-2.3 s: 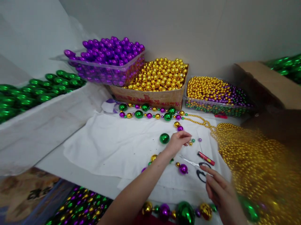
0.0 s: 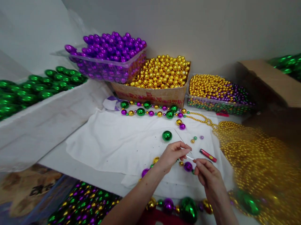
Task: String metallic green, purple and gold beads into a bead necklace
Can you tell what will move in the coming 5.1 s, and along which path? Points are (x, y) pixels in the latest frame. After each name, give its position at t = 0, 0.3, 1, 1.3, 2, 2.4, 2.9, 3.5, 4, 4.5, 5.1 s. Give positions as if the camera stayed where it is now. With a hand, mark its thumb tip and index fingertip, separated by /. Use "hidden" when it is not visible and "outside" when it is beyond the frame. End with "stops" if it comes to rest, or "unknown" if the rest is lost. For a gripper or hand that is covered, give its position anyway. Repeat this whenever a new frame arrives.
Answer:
long beading needle: (185, 145) (199, 141) (198, 143) (192, 141) (187, 154) (185, 157) (185, 157) (187, 159) (183, 151) (179, 144) (194, 138)
medium gold bead: (179, 122) (179, 122) (178, 119) (172, 133) (174, 138) (171, 136) (170, 137) (177, 144) (195, 164) (204, 176) (204, 176)
left hand: (190, 151)/(190, 151) (176, 133)/(177, 133) (181, 121)/(182, 118) (171, 131)/(175, 130) (172, 137)/(175, 135) (169, 135)/(171, 134) (168, 137)/(171, 135) (175, 144)/(179, 138) (188, 151)/(197, 151) (180, 140)/(189, 141) (186, 145)/(189, 144)
right hand: (198, 162)/(195, 162) (207, 164)/(203, 161) (204, 163)/(202, 162) (201, 163)/(198, 161) (199, 171)/(195, 172) (202, 177)/(197, 175) (201, 176)/(196, 173) (196, 175)/(192, 170) (194, 170)/(193, 156) (194, 162)/(191, 163) (209, 159)/(203, 155)

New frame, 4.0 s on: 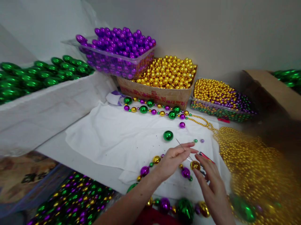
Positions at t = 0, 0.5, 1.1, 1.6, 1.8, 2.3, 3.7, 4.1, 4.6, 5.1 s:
long beading needle: (185, 152) (181, 145) (195, 140) (211, 151) (209, 147) (180, 154) (185, 150) (188, 145) (181, 150) (177, 154)
medium gold bead: (195, 166) (203, 178) stops
small purple bead: (202, 141) (202, 141) (202, 141) (189, 139) (183, 138) (168, 136) hidden hidden hidden hidden
left hand: (190, 152)/(199, 153) (183, 140)/(192, 142) (186, 146)/(189, 146) (206, 142)/(209, 143) (194, 137)/(196, 136) (168, 137)/(169, 135) (190, 154)/(188, 156) (173, 138)/(172, 136) (168, 130)/(168, 132) (163, 131)/(164, 131)
right hand: (193, 171)/(193, 158) (194, 164)/(191, 164) (209, 161)/(203, 157) (217, 171)/(212, 169) (217, 173)/(212, 169) (197, 175)/(190, 170) (193, 168)/(192, 158) (193, 163)/(189, 164) (191, 168)/(185, 167) (187, 172)/(182, 170)

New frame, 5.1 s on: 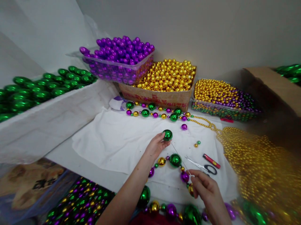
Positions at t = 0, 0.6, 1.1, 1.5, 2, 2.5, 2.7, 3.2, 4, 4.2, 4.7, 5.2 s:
long beading needle: (180, 157) (180, 157) (181, 147) (178, 147) (176, 147) (172, 147) (175, 148) (187, 141) (209, 148) (208, 147) (196, 155) (196, 156)
large green bead: (167, 135) (169, 135) (169, 137) (166, 138) (167, 139) (169, 139) (173, 141) (197, 169) (216, 183) stops
small gold bead: (196, 146) (196, 146) (196, 146) (196, 146) (196, 146) (196, 146) (196, 146) (196, 146) (190, 141) (189, 139) (185, 136) (185, 137)
left hand: (166, 134)/(166, 134) (167, 135)/(167, 133) (166, 136)/(168, 136) (163, 136)/(165, 137) (163, 137)/(165, 138) (165, 138)/(166, 139) (168, 137)/(169, 136) (190, 144)/(195, 147) (201, 148)/(201, 145) (199, 144)/(200, 142) (185, 137)/(186, 136) (184, 138)/(184, 135)
right hand: (191, 175)/(186, 173) (191, 175)/(186, 173) (189, 155)/(184, 156) (185, 156)/(181, 153) (182, 152)/(180, 155) (176, 150)/(174, 155) (178, 149)/(175, 152) (197, 163)/(194, 153) (216, 169)/(212, 169) (217, 170)/(212, 171) (209, 174)/(204, 172) (209, 177)/(205, 174)

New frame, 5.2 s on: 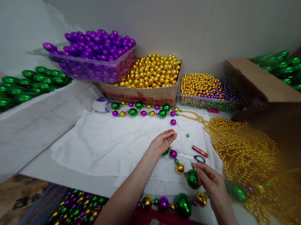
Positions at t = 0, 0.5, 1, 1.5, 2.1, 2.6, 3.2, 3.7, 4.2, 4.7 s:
long beading needle: (183, 149) (182, 149) (183, 149) (184, 145) (185, 141) (177, 152) (178, 152) (178, 151) (182, 135) (207, 139)
large green bead: (193, 179) (193, 179) (193, 179) (193, 179) (193, 179) (193, 179) (193, 179) (193, 179) (185, 158) (192, 178)
small gold bead: (173, 133) (172, 133) (173, 133) (180, 137) (191, 155) (185, 163) (184, 163) (182, 160) hidden hidden
medium purple bead: (173, 122) (173, 122) (173, 122) (173, 122) (175, 123) (165, 131) (168, 133) (171, 137) (184, 150) (197, 163)
left hand: (172, 134)/(172, 131) (171, 134)/(170, 131) (171, 135)/(168, 127) (180, 135)/(172, 122) (173, 122)/(176, 123) (162, 128)/(167, 130) (165, 132)/(170, 132) (169, 136)/(174, 133) (185, 136)/(191, 139) (192, 132)/(195, 134)
right hand: (196, 168)/(192, 166) (194, 168)/(191, 166) (194, 167)/(191, 167) (192, 159)/(189, 161) (193, 160)/(191, 161) (187, 168)/(185, 171) (186, 167)/(184, 171) (185, 165)/(182, 168) (193, 159)/(193, 147) (199, 155)/(198, 157)

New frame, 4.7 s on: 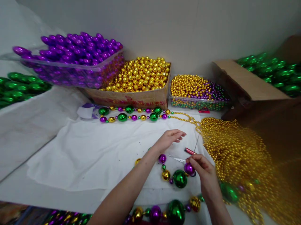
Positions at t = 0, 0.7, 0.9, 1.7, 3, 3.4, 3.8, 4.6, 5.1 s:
multicolored bead necklace strand: (175, 212) (175, 212) (175, 212) (175, 212) outside outside outside (168, 217) (171, 218)
long beading needle: (197, 142) (183, 147) (174, 151) (171, 153) (189, 81) hidden (200, 67) hidden hidden
medium gold bead: (166, 175) (166, 175) (166, 175) (166, 175) (139, 166) (116, 141) (80, 137) (107, 150) (89, 161)
large green bead: (180, 179) (180, 179) (180, 179) (180, 179) (137, 159) (124, 124) (96, 131) (123, 146) (106, 166)
small gold bead: hidden (187, 190) hidden hidden hidden (132, 109) (132, 117) (140, 141) hidden
medium purple bead: (189, 168) (187, 181) (185, 186) (181, 186) (158, 138) (136, 97) (144, 112) (147, 139) (148, 155)
small green bead: (177, 137) (174, 135) (167, 134) (165, 137) (161, 129) (146, 79) (153, 106) (152, 137) hidden
left hand: (183, 136)/(187, 137) (174, 136)/(176, 134) (167, 136)/(169, 132) (166, 140)/(163, 129) (164, 145)/(169, 121) (143, 140)/(149, 133) (112, 139)/(112, 138) (126, 147)/(125, 146) (157, 146)/(159, 151)
right hand: (190, 160)/(190, 161) (184, 166)/(183, 166) (179, 170)/(177, 172) (175, 169)/(174, 172) (166, 118)/(168, 123) (161, 46)/(168, 60) (182, 78)/(182, 85) (161, 120)/(160, 126) (161, 125)/(161, 129)

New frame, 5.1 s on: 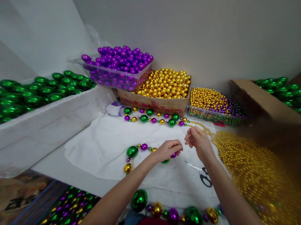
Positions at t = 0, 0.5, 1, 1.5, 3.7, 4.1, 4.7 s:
medium purple bead: (174, 154) (170, 153) (168, 153) (166, 152) (167, 149) (167, 149) hidden
small green bead: hidden hidden hidden (173, 149) (172, 145) (172, 145) (180, 149)
left hand: (182, 147)/(182, 152) (181, 152)/(181, 156) (180, 152)/(180, 155) (174, 147)/(174, 148) (177, 133)/(173, 134) (182, 128)/(179, 131) (177, 152)/(181, 152)
right hand: (191, 128)/(188, 133) (220, 139)/(216, 143) (258, 150)/(257, 154) (245, 148)/(241, 151) (221, 150)/(219, 154) (173, 142)/(171, 144) (186, 145)/(186, 149)

